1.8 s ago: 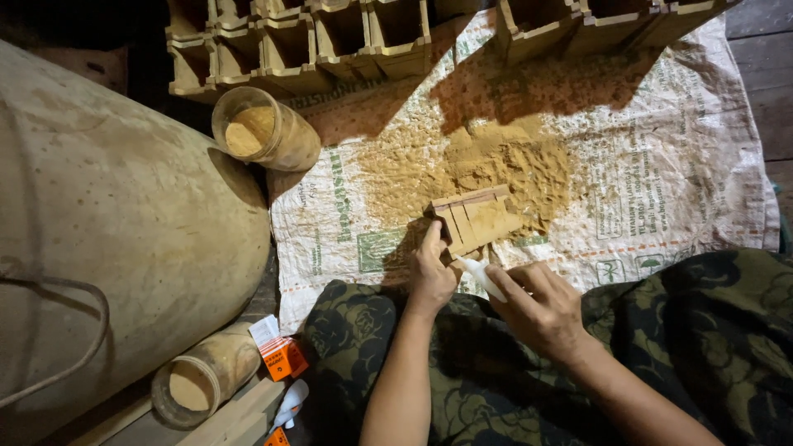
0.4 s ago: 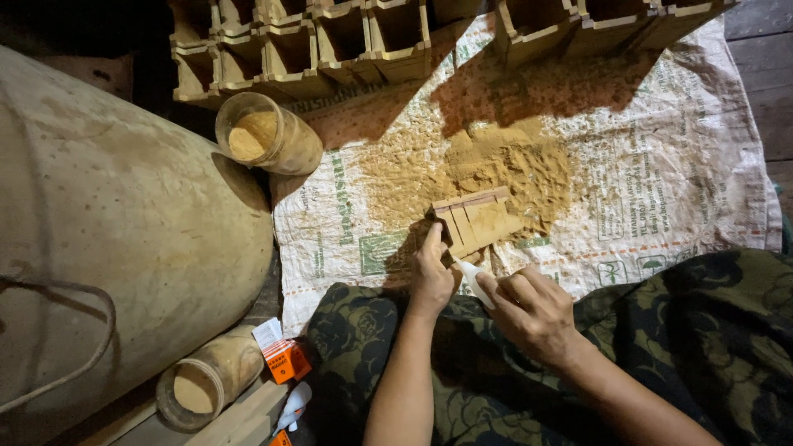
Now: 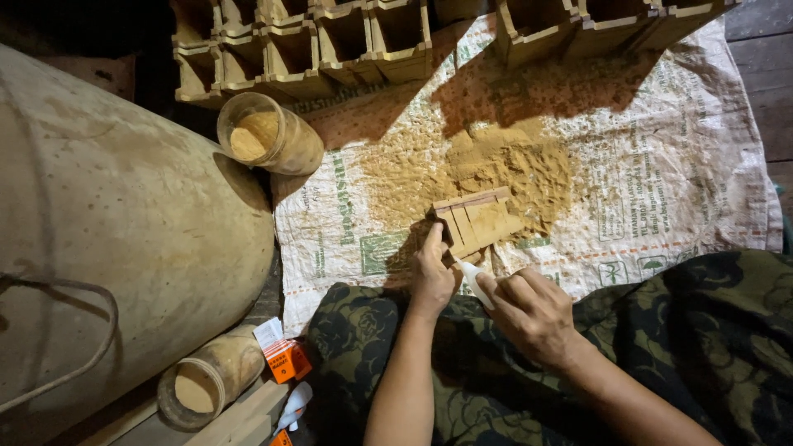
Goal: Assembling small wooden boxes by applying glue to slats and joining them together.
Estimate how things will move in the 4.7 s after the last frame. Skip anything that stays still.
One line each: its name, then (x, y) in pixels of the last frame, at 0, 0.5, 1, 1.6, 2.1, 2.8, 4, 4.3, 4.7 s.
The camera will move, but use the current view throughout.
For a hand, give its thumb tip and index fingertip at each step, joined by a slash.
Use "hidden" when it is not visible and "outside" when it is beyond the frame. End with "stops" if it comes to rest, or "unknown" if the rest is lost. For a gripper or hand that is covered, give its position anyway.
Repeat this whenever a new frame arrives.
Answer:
small white glue bottle: (477, 280) (477, 280) (477, 280) (477, 280) (486, 277) (496, 272) (518, 260) (521, 259) (528, 254)
left hand: (453, 268)/(437, 222) (455, 266)/(437, 223) (453, 262)/(437, 224) (448, 266)/(436, 225) (468, 256)/(436, 224) stops
right hand: (484, 284)/(484, 285) (486, 283)/(487, 285) (488, 287)/(481, 282) (486, 290)/(479, 280) (488, 283)/(485, 273) (508, 281)/(498, 272) (528, 269)/(520, 262) (531, 265)/(523, 259) (540, 266)/(528, 255)

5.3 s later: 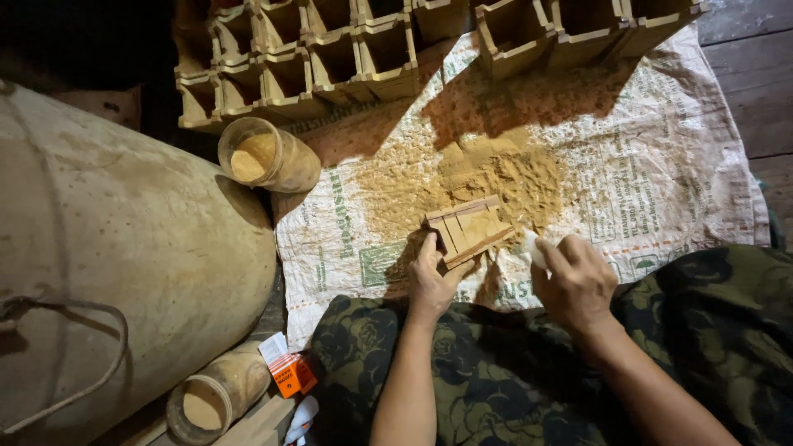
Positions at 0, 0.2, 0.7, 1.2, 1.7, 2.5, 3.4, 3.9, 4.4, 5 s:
small open wooden box: (468, 230) (461, 230) (425, 209) (401, 243) (429, 261) (459, 251) (489, 255) (492, 252) (491, 253) (487, 248)
small white glue bottle: (537, 249) (564, 230) (611, 213) (620, 216) (613, 214) stops
left hand: (471, 265)/(431, 235) (464, 263)/(425, 231) (416, 250)/(423, 214) (369, 244)/(381, 233) (396, 254)/(409, 241) (493, 272)/(423, 224) (500, 289)/(466, 212) (505, 285)/(470, 206) (506, 285)/(467, 203) (511, 283)/(459, 199)
right hand: (543, 255)/(539, 245) (556, 235)/(572, 226) (600, 216)/(615, 209) (612, 210)/(628, 203) (664, 223)/(695, 196) (523, 244)/(521, 243) (518, 236)/(516, 234) (519, 231)/(518, 223) (512, 231)/(514, 220) (526, 223)/(528, 216)

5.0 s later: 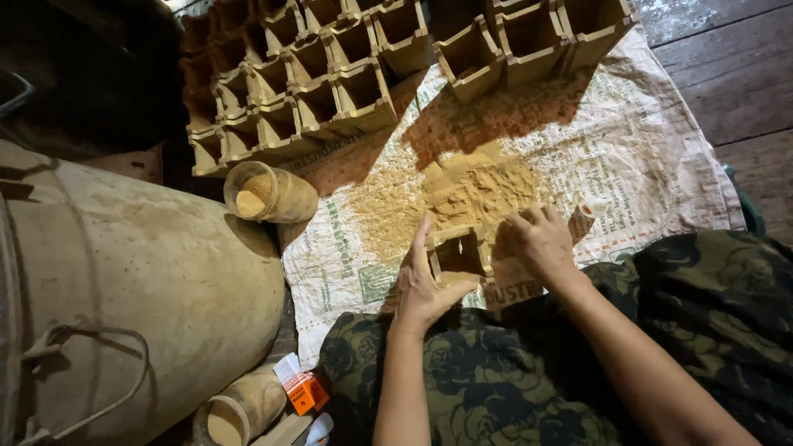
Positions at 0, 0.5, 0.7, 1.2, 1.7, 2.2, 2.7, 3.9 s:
left hand: (483, 287)/(428, 215) (479, 285)/(433, 222) (478, 286)/(435, 221) (480, 286)/(439, 221) (457, 286)/(420, 220) (459, 282)/(428, 226) (455, 288)/(442, 238) (468, 286)/(452, 243)
right hand: (508, 230)/(509, 223) (503, 229)/(504, 225) (491, 234)/(491, 231) (485, 237)/(486, 224) (526, 227)/(523, 220) (502, 250)/(505, 246) (470, 250)/(470, 252) (460, 261)/(455, 267)

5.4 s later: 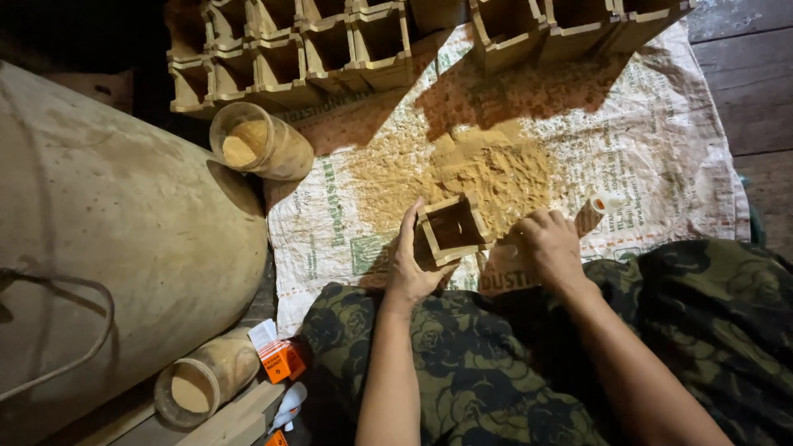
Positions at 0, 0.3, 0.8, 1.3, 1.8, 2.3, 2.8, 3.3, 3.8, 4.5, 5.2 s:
small open wooden box: (451, 230) (451, 230) (451, 228) (453, 227) (455, 227) (461, 227) (466, 226) (462, 225) (459, 223) stops
left hand: (459, 259)/(418, 196) (460, 261)/(420, 197) (459, 262)/(422, 197) (457, 261)/(424, 193) (461, 260)/(422, 195) (464, 260)/(426, 195) (465, 257)/(443, 199) (453, 258)/(439, 197) (459, 254)/(429, 193) stops
right hand: (517, 236)/(518, 234) (500, 242)/(503, 243) (489, 247)/(492, 244) (491, 249)/(490, 238) (518, 226)/(517, 218) (529, 218)/(527, 218) (465, 260)/(472, 260) (460, 258)/(463, 252) (449, 252)/(455, 238) (521, 233)/(520, 231) (498, 244)/(502, 245)

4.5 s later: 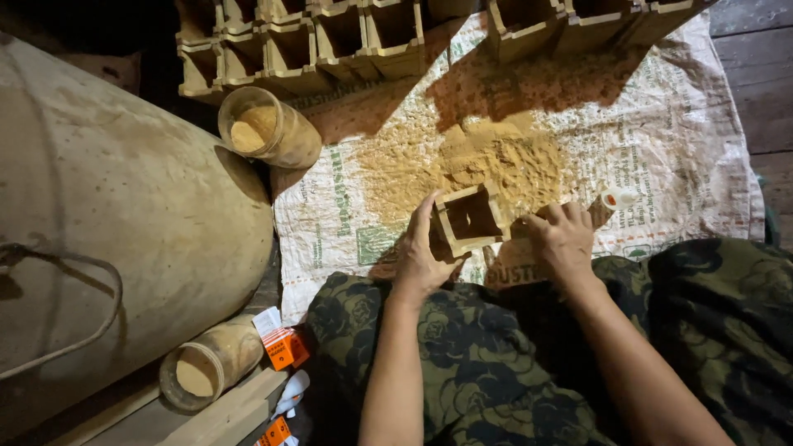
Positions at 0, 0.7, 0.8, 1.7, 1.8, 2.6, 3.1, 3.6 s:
small white glue bottle: (617, 198) (617, 198) (617, 198) (617, 198) (617, 198) (546, 253) (541, 253) (537, 257)
right hand: (530, 228)/(529, 226) (508, 237)/(513, 239) (507, 237)/(511, 237) (573, 220)/(597, 220) (588, 221)/(626, 216) (541, 266)/(548, 246) (542, 263)/(544, 247) (537, 264)/(540, 250)

